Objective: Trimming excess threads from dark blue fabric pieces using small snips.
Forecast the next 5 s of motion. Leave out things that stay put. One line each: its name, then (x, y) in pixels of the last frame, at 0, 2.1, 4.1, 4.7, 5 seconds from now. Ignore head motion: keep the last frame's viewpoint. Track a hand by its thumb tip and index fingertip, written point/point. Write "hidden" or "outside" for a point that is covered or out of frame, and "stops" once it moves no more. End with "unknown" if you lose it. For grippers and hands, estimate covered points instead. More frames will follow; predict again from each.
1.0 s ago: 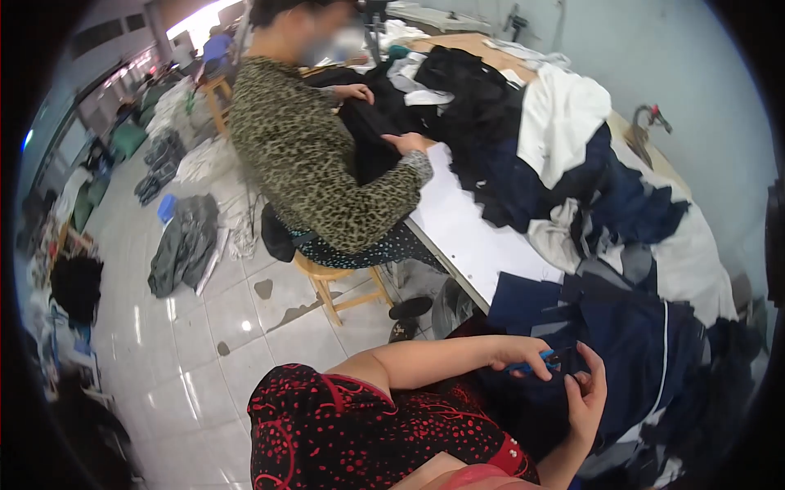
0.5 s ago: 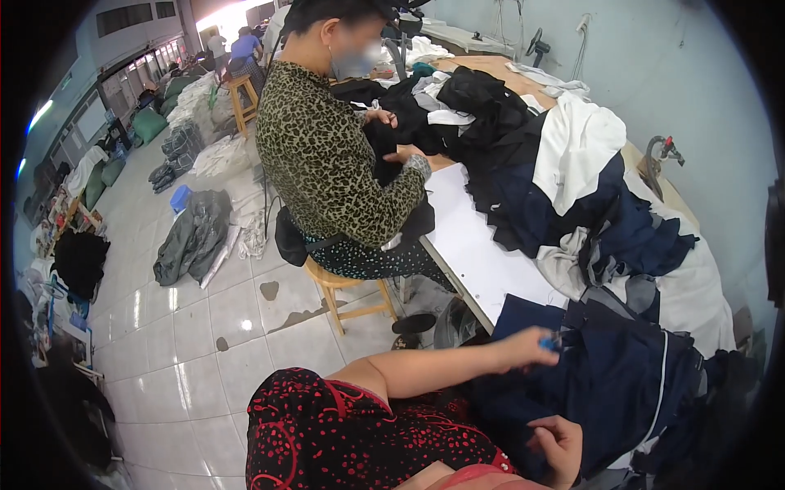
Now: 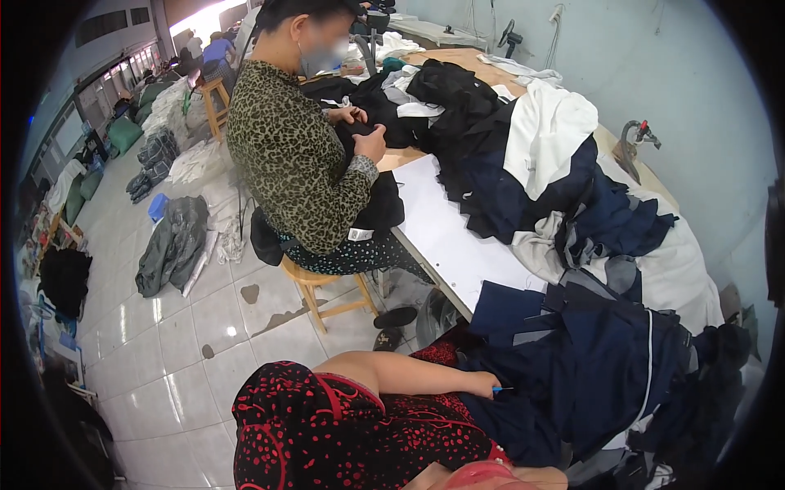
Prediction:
blue-handled thread snips: (499, 388) (475, 356) (508, 338) (526, 389) (524, 387)
dark blue garment: (521, 404) (492, 394) (503, 382) (505, 410) (505, 412)
left hand: (490, 401)/(493, 396) (470, 367)/(475, 357) (510, 356)/(513, 345) (521, 404)/(550, 390) (521, 402)/(537, 396)

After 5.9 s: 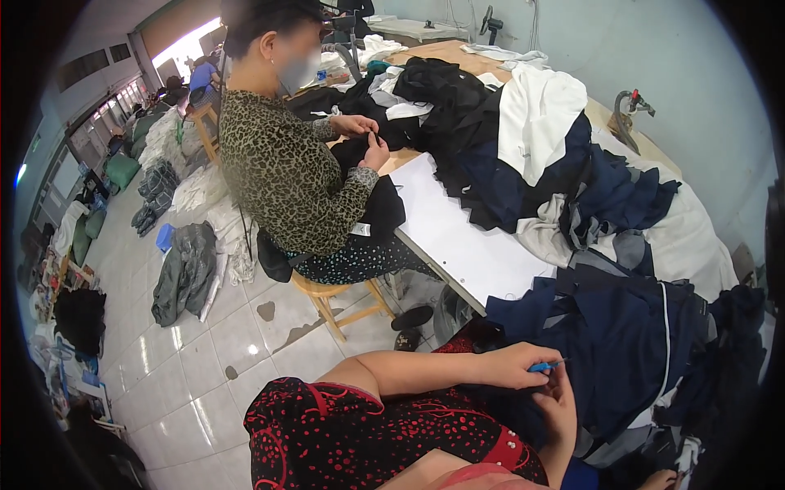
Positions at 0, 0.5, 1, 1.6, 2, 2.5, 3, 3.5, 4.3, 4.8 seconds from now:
blue-handled thread snips: (543, 366) (548, 378) (541, 377) (516, 313) (534, 368) (537, 379) (530, 353) (508, 327) (521, 331) (521, 314)
dark blue garment: (518, 398) (521, 407) (521, 408) (517, 376) (517, 397) (519, 397) (532, 389) (527, 364) (536, 380) (535, 383)
left hand: (545, 384)/(558, 375) (546, 390)/(558, 382) (541, 387)/(556, 379) (525, 335)/(542, 321) (533, 381)/(556, 358) (529, 395)/(539, 387) (535, 365)/(543, 358) (523, 335)/(530, 325) (533, 350)/(535, 345) (532, 333)/(533, 325)
right hand: (537, 395)/(547, 364) (546, 395)/(551, 360) (550, 387)/(562, 361) (518, 376)/(519, 352) (556, 354)/(539, 348) (544, 362)/(544, 335) (575, 351)/(585, 323) (546, 357)/(561, 316) (560, 369)/(568, 323) (563, 388)/(569, 352)

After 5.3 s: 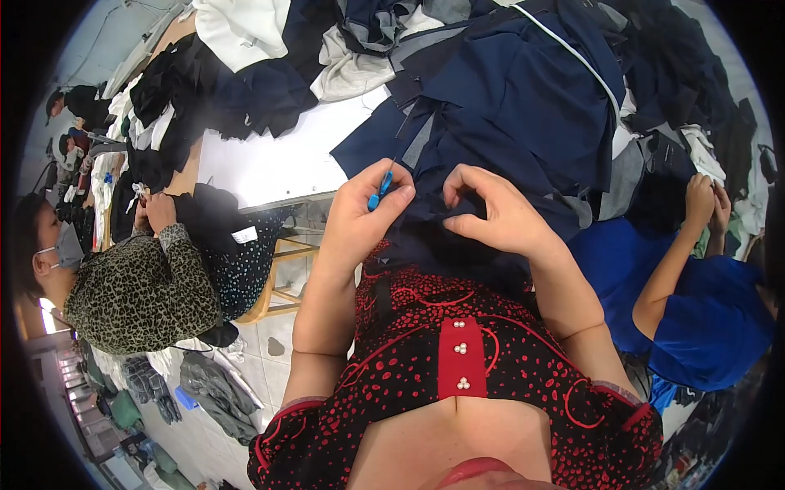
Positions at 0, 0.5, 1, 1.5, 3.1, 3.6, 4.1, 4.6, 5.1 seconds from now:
blue-handled thread snips: (383, 189) (419, 205) (384, 164) (434, 205) (437, 197) (419, 176) (413, 175) (414, 166) (361, 176)
dark blue garment: (439, 235) (464, 247) (441, 229) (472, 238) (468, 242) (451, 234) (446, 244) (433, 238) (409, 232)
left hand: (410, 193)/(405, 191) (435, 207)/(426, 202) (403, 163)/(389, 149) (441, 226)/(430, 183) (453, 205)/(442, 202) (438, 186)/(431, 186) (435, 188)/(432, 182) (426, 177)/(422, 171) (393, 190)/(395, 168)
right hand: (454, 223)/(455, 202) (450, 230)/(457, 236) (460, 206)/(478, 214) (465, 191)/(473, 192) (467, 197)/(468, 201) (467, 195)/(470, 205) (440, 205)/(453, 216) (449, 207)/(458, 218) (442, 231)/(444, 236)

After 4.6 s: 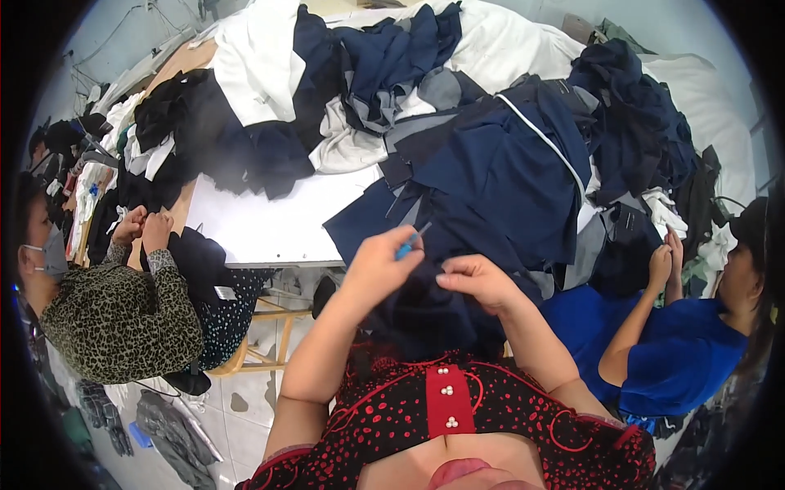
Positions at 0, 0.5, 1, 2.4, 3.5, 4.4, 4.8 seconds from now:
blue-handled thread snips: (410, 244) (366, 250) (380, 262) (435, 281) (432, 283) (429, 266) (429, 276)
dark blue garment: (423, 306) (405, 300) (430, 290) (449, 309) stops
left hand: (420, 254)/(416, 248) (393, 264)/(395, 245) (391, 277)/(384, 237) (437, 297)/(432, 268) (435, 294)/(432, 273) (432, 268)/(427, 261) (438, 285)/(433, 279)
right hand: (437, 280)/(444, 290) (434, 301)/(435, 304) (453, 260)/(451, 263) (456, 267)/(457, 261) (452, 272)/(454, 265) (455, 293)/(458, 287) (458, 300)/(464, 297)

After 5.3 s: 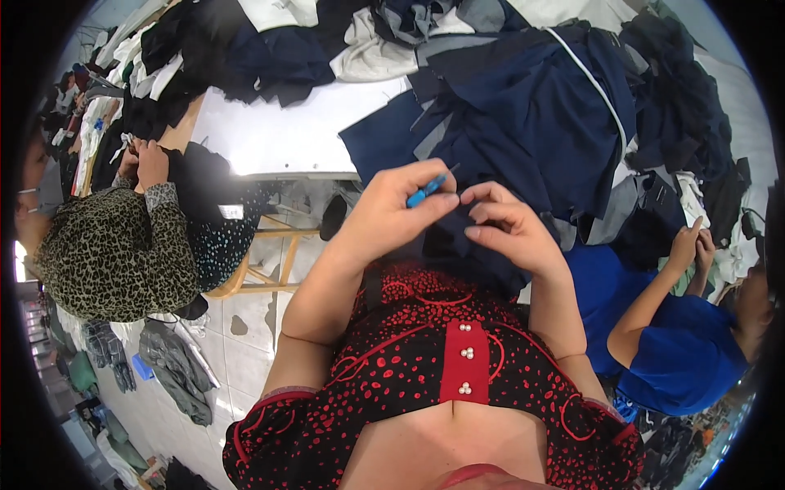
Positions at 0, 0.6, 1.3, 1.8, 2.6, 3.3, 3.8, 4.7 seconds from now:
blue-handled thread snips: (429, 189) (434, 166) (443, 214) (441, 193) (460, 222) stops
dark blue garment: (454, 245) (451, 241) (479, 249) (459, 249) (480, 254) (478, 254) (479, 254) hidden
left hand: (453, 203)/(445, 203) (444, 185)/(436, 150) (458, 226)/(448, 205) (453, 208)/(447, 201) (465, 243)/(458, 206) (465, 239)/(463, 208) (465, 234)/(463, 211) (472, 234)/(470, 210)
right hand: (470, 239)/(475, 232) (466, 219)/(472, 229) (482, 207)/(483, 218) (475, 235)/(489, 244) (486, 220)/(485, 216) (489, 218)/(489, 210) (489, 216)/(492, 210) unknown

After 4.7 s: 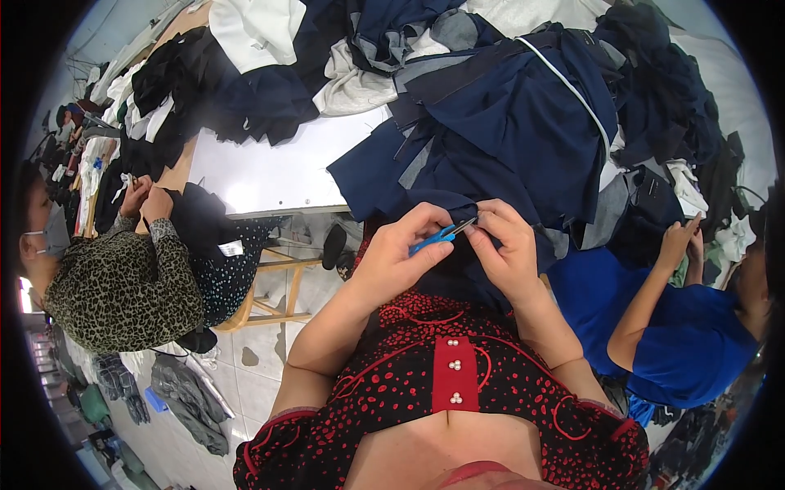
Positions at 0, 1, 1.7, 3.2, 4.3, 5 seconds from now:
blue-handled thread snips: (442, 236) (435, 219) (441, 226) (446, 239) (432, 231) (429, 229)
left hand: (449, 251)/(447, 228) (447, 231)/(447, 220) (453, 235)/(447, 232) (450, 257)/(440, 227) (445, 235)/(442, 225) (446, 236)/(439, 236)

